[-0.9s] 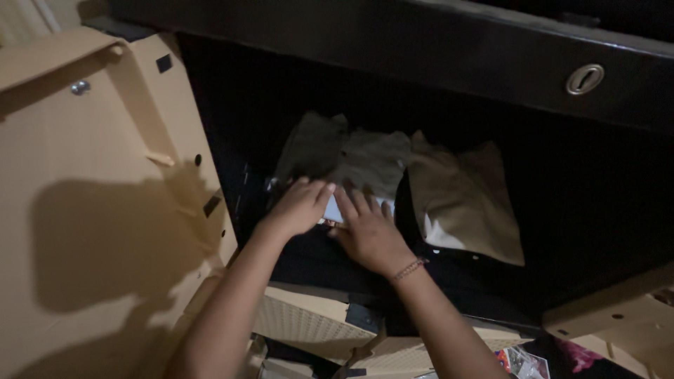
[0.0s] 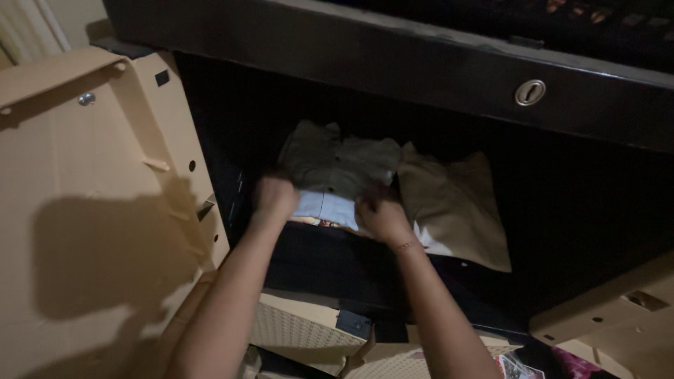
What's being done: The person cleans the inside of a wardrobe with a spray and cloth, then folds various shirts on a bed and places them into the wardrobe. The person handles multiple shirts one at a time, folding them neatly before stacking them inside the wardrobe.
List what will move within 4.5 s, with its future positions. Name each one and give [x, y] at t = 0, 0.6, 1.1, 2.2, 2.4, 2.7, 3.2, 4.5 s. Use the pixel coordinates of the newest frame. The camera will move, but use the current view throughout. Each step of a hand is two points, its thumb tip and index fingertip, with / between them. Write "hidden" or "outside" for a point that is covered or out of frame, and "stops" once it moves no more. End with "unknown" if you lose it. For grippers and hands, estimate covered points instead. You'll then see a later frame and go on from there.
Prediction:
left hand: [294, 185]/[287, 182] [319, 191]/[308, 199] [399, 211]/[396, 182] unknown
right hand: [356, 202]/[361, 198] [352, 205]/[358, 212] [380, 239]/[381, 220] unknown

